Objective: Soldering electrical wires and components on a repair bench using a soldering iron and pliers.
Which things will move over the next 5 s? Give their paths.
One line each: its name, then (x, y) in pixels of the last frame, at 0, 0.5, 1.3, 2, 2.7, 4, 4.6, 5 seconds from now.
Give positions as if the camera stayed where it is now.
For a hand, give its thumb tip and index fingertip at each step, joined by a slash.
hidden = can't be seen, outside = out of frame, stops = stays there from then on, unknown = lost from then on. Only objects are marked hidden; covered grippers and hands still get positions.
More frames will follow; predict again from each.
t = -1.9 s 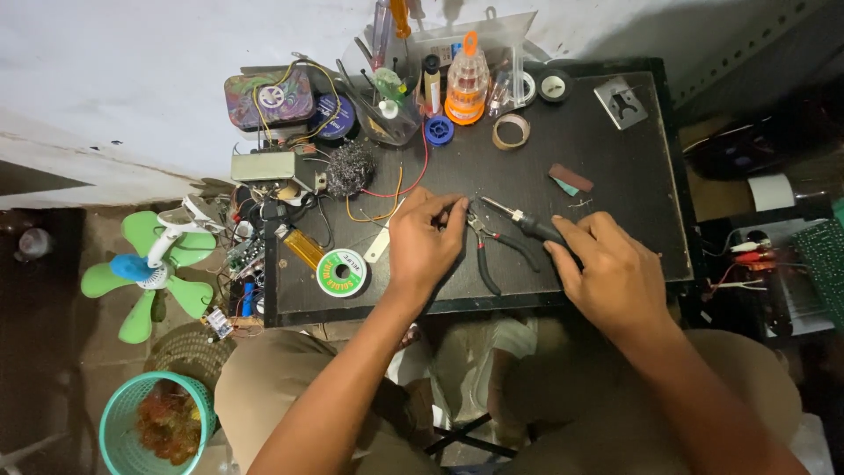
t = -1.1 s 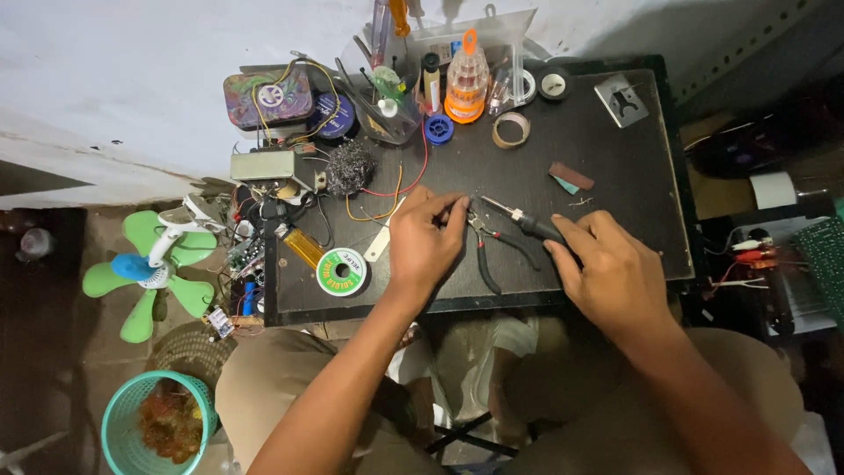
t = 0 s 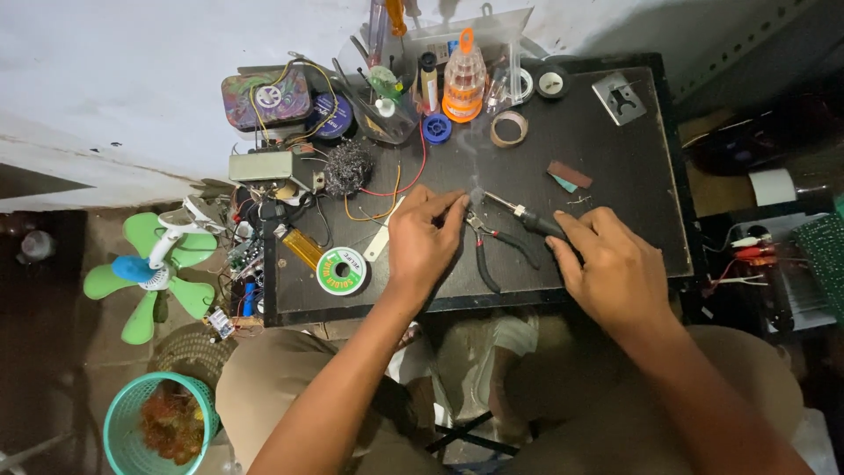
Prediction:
blue and black soldering iron: (543, 226) (549, 221) (579, 201) (573, 222) (661, 189) (636, 214) (649, 244) (625, 274)
thin silver solder wire: (470, 195) (459, 191) (418, 241) (418, 241) (461, 208) (489, 209) (486, 222) (488, 218)
left hand: (464, 199)/(464, 194) (455, 194)/(455, 190) (549, 232)/(542, 202) (584, 235)/(592, 216) (464, 215)/(455, 204) (482, 204)/(487, 196) (477, 218)/(484, 210) (478, 220)/(481, 211)
right hand: (556, 240)/(559, 219) (560, 238)/(566, 216) (570, 209)/(585, 188) (642, 258)/(579, 238) (702, 210)/(682, 190) (673, 232)/(659, 200) (689, 274)/(675, 238) (651, 303)/(647, 267)

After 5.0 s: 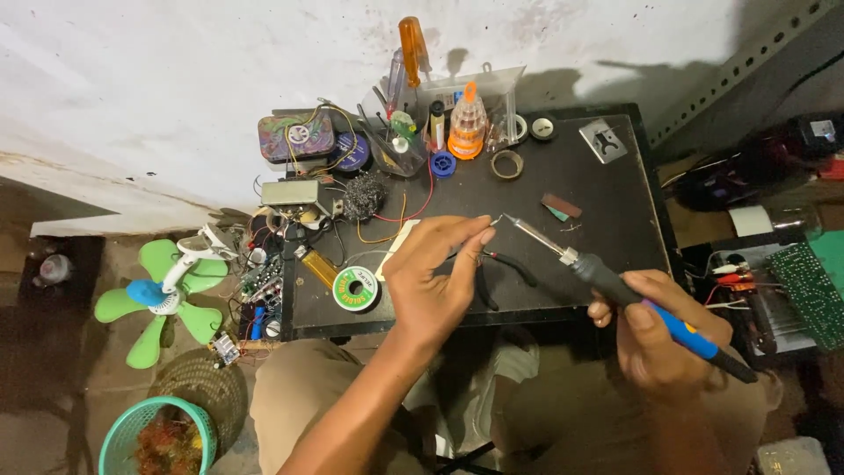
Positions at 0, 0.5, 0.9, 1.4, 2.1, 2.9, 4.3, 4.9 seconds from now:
right hand: (635, 310)/(630, 279) (628, 306)/(622, 276) (627, 304)/(626, 273) (623, 301)/(621, 271) (626, 300)/(626, 271) (615, 297)/(614, 272) (619, 302)/(617, 271) (622, 301)/(619, 271)

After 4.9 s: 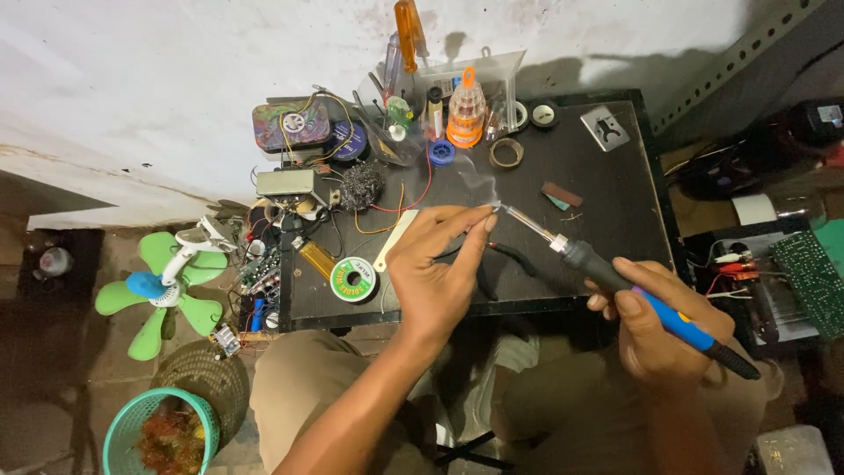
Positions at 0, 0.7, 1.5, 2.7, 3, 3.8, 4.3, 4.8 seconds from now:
blue and black soldering iron: (604, 274) (617, 266) (638, 263) (627, 269) (631, 265) (610, 275) stops
thin silver solder wire: (493, 210) (497, 211) (500, 215) (482, 208) (470, 197) (489, 207) stops
left hand: (488, 220)/(490, 212) (489, 227)/(492, 218) (493, 225)/(494, 216) (473, 215)/(477, 213) (462, 207)/(468, 194) (477, 217)/(484, 206) stops
right hand: (622, 291)/(619, 260) (637, 285)/(637, 252) (666, 286)/(660, 253) (650, 290)/(650, 262) (652, 288)/(653, 258) (623, 292)/(623, 262) stops

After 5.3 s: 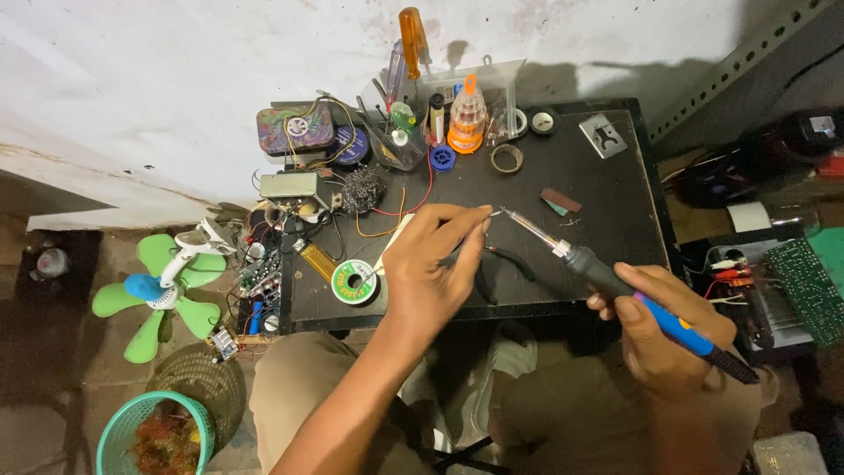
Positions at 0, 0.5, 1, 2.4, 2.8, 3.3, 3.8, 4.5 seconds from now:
blue and black soldering iron: (607, 280) (606, 278) (607, 279) (631, 268) (602, 282) stops
right hand: (620, 294)/(615, 267) (619, 294)/(620, 265) (619, 296)/(621, 266) (649, 294)/(655, 260) (613, 301)/(613, 272) stops

